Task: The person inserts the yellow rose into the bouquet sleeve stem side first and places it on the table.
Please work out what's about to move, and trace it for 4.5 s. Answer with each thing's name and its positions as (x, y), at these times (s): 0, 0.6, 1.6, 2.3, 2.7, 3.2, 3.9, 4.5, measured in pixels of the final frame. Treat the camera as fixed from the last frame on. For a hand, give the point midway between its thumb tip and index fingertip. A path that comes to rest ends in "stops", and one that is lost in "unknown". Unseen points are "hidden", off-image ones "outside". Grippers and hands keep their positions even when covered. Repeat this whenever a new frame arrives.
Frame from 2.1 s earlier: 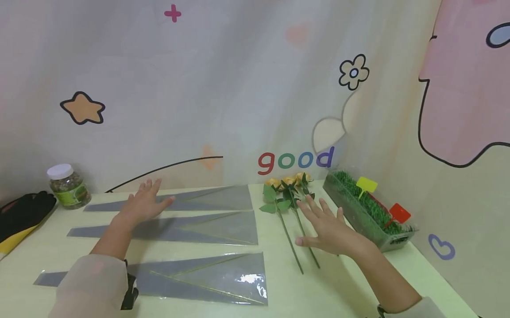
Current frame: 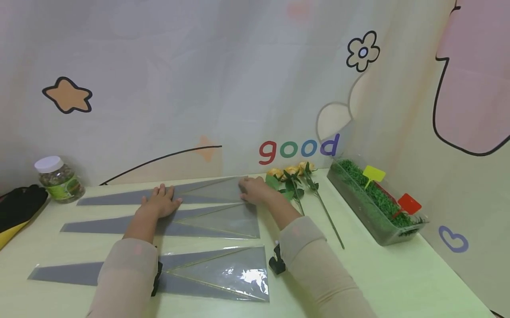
right hand: (243, 187) (243, 189) (249, 175) (249, 177) (250, 175) (248, 174) (247, 174) (272, 170)

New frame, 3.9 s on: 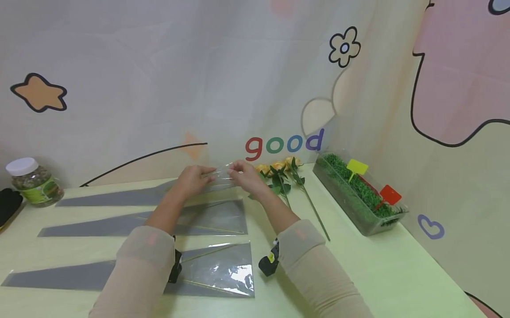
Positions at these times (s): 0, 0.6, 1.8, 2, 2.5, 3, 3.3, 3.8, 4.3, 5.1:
yellow rose: (267, 180) (267, 180) (268, 200) (267, 200) (266, 188) (265, 177) (268, 170) (272, 159) (278, 151) (286, 144)
right hand: (234, 171) (258, 167) (271, 203) (271, 203) (269, 189) (267, 174) (269, 167) (274, 157) (280, 151) (291, 145)

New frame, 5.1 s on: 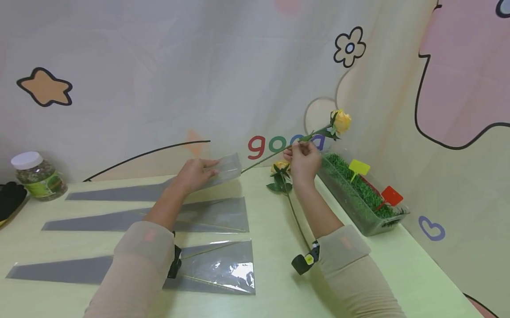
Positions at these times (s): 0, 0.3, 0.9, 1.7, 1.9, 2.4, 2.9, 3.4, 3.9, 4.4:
yellow rose: (293, 145) (296, 144) (293, 147) (269, 155) (266, 155) (257, 156) (251, 156) (247, 158) stops
right hand: (294, 144) (297, 142) (306, 145) (278, 148) (276, 149) (262, 153) (258, 154) (257, 152) (256, 152) (263, 145)

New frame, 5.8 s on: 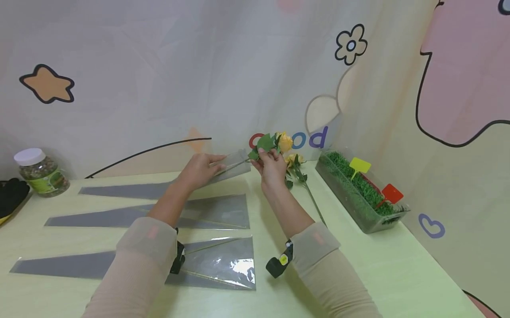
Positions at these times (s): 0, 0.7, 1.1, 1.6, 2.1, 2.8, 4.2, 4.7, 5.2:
yellow rose: (243, 162) (238, 164) (235, 164) (235, 165) (235, 165) (229, 166) stops
right hand: (264, 150) (260, 150) (259, 151) (265, 152) (272, 150) (275, 146) (264, 151) (261, 151) (257, 153)

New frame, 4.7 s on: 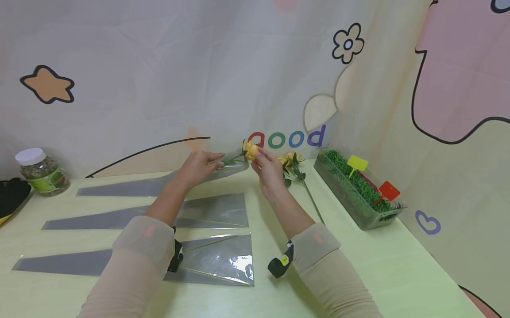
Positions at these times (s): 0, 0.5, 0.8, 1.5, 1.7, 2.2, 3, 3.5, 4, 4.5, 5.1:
yellow rose: (226, 162) (226, 162) (225, 162) (225, 163) (225, 163) (224, 163) (224, 162) (221, 163) (221, 164) (222, 169) (219, 172)
right hand: (259, 150) (255, 152) (253, 154) (248, 156) (247, 156) (245, 156) (243, 157) (238, 157) (241, 156) (245, 166) (241, 172)

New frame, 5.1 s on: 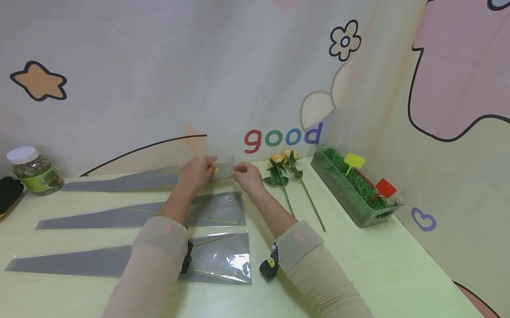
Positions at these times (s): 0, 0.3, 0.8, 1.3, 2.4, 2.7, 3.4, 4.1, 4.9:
yellow rose: (215, 170) (206, 172) (189, 174) stops
left hand: (222, 162) (222, 166) (207, 150) (160, 183) (155, 209) (156, 208) unknown
right hand: (238, 170) (238, 171) (247, 164) (258, 172) (244, 200) (243, 199) (244, 199) (244, 202) (241, 196)

